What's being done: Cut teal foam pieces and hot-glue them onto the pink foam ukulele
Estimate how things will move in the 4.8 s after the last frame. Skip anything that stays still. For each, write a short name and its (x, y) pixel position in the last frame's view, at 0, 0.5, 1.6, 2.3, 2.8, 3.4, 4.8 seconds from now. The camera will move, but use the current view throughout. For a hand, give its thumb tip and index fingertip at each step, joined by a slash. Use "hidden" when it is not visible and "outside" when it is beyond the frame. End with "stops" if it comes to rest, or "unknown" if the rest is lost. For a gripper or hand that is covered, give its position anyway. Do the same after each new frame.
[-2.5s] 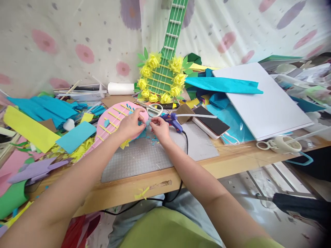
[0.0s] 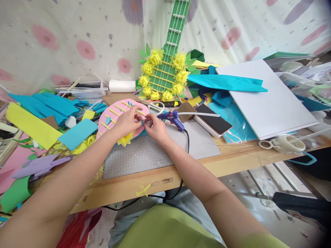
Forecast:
purple hot glue gun: (174, 118) (174, 118) (174, 118) (172, 117) (171, 117) hidden (166, 109)
left hand: (140, 122)/(143, 111) (136, 116)/(139, 104) unknown
right hand: (146, 125)/(144, 118) (148, 124)/(147, 116) (156, 124)/(155, 116) (177, 128)/(184, 128) (167, 122)/(170, 120) unknown

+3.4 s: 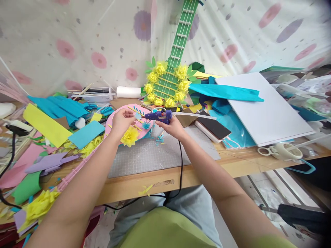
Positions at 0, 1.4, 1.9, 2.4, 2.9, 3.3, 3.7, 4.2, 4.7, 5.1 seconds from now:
purple hot glue gun: hidden (169, 114) (175, 120) stops
small teal foam petal: (138, 116) (137, 117) (134, 120) (135, 123) (135, 122) (138, 125) (141, 128) stops
left hand: (139, 118)/(135, 115) (137, 119)/(135, 115) (133, 122)/(131, 117) (133, 125)/(132, 117) (133, 124)/(132, 117) (134, 125)/(133, 116) (138, 128)/(137, 120) stops

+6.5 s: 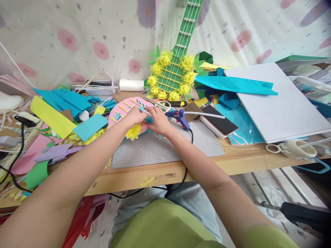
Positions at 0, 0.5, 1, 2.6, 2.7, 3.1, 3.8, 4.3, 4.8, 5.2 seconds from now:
pink foam ukulele: (114, 122) (114, 122) (114, 122) (114, 122) (114, 122) (114, 122) (114, 122) (116, 127) (113, 131) (113, 136)
purple hot glue gun: (179, 116) (179, 116) (179, 116) (178, 114) (178, 114) (178, 114) (178, 115) (177, 115) (177, 115) (187, 108)
small teal foam petal: hidden hidden (141, 110) (138, 104) (138, 103) (137, 107) (137, 113) stops
left hand: (146, 118)/(144, 116) (146, 115)/(144, 114) (136, 109)/(134, 106) (143, 110)/(140, 106) (143, 110)/(141, 107) (139, 109)/(138, 108) (134, 109)/(133, 111) (122, 99)/(120, 104) (110, 127)/(98, 126) (114, 149)/(101, 137)
right hand: (147, 122)/(143, 109) (151, 122)/(144, 109) (163, 125)/(156, 117) (175, 124)/(178, 116) (175, 124)/(177, 117) (175, 124)/(177, 117) (175, 124)/(177, 119) (175, 122)/(177, 118) (176, 121)/(178, 119) (181, 113)/(182, 112)

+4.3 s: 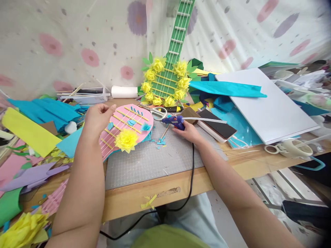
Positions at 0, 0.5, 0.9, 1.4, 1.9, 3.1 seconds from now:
pink foam ukulele: (109, 140) (106, 144) (105, 149) (133, 145) (140, 141) (139, 142)
purple hot glue gun: (175, 121) (175, 121) (185, 113) (181, 103) (167, 98) (160, 101)
left hand: (116, 107)/(113, 113) (102, 140)/(88, 138) (107, 165)/(91, 152) (150, 159)/(128, 137) (126, 117)/(123, 117) (133, 117)/(129, 116)
right hand: (173, 129)/(175, 125) (174, 128)/(176, 125) (181, 120)/(180, 119) (177, 111)/(178, 110) (164, 106)/(169, 106) (157, 108)/(162, 109)

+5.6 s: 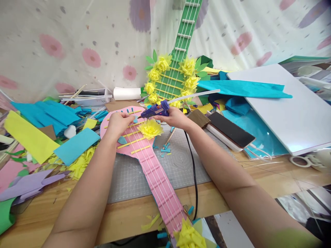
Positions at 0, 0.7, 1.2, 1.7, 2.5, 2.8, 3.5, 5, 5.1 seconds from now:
purple hot glue gun: (157, 110) (157, 110) (159, 108) (176, 91) (178, 90) (180, 88) (178, 89) stops
small teal foam petal: (136, 121) (136, 120) (136, 120) (137, 120) (143, 115) (145, 113) stops
left hand: (135, 118)/(133, 120) (135, 118)/(133, 119) (136, 118)/(134, 120) (138, 118)/(135, 118) (140, 118)/(138, 115) (143, 117)/(141, 117) (144, 120)/(143, 117) (147, 119)/(142, 112) (147, 119)/(142, 111)
right hand: (153, 118)/(158, 118) (153, 118)/(155, 116) (154, 116)/(158, 116) (169, 97)/(173, 104) (171, 95)/(175, 102) (173, 93)/(176, 99) (171, 94)/(174, 99) (170, 95)/(173, 102) (170, 95)/(172, 102)

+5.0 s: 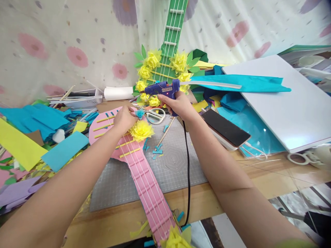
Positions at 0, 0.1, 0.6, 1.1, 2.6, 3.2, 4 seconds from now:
purple hot glue gun: (164, 89) (164, 89) (164, 89) (164, 89) (159, 97) (157, 99) (157, 99)
left hand: (138, 120)/(133, 113) (138, 120)/(133, 112) (139, 119)/(134, 111) (139, 118)/(132, 111) (113, 119)/(111, 120) (118, 121)/(116, 122) (119, 126)/(116, 124)
right hand: (157, 94)/(162, 102) (157, 95)/(162, 102) (157, 94)/(161, 102) (156, 95)/(162, 104) (152, 103)/(160, 110) (151, 105)/(159, 111) (151, 105)/(159, 112)

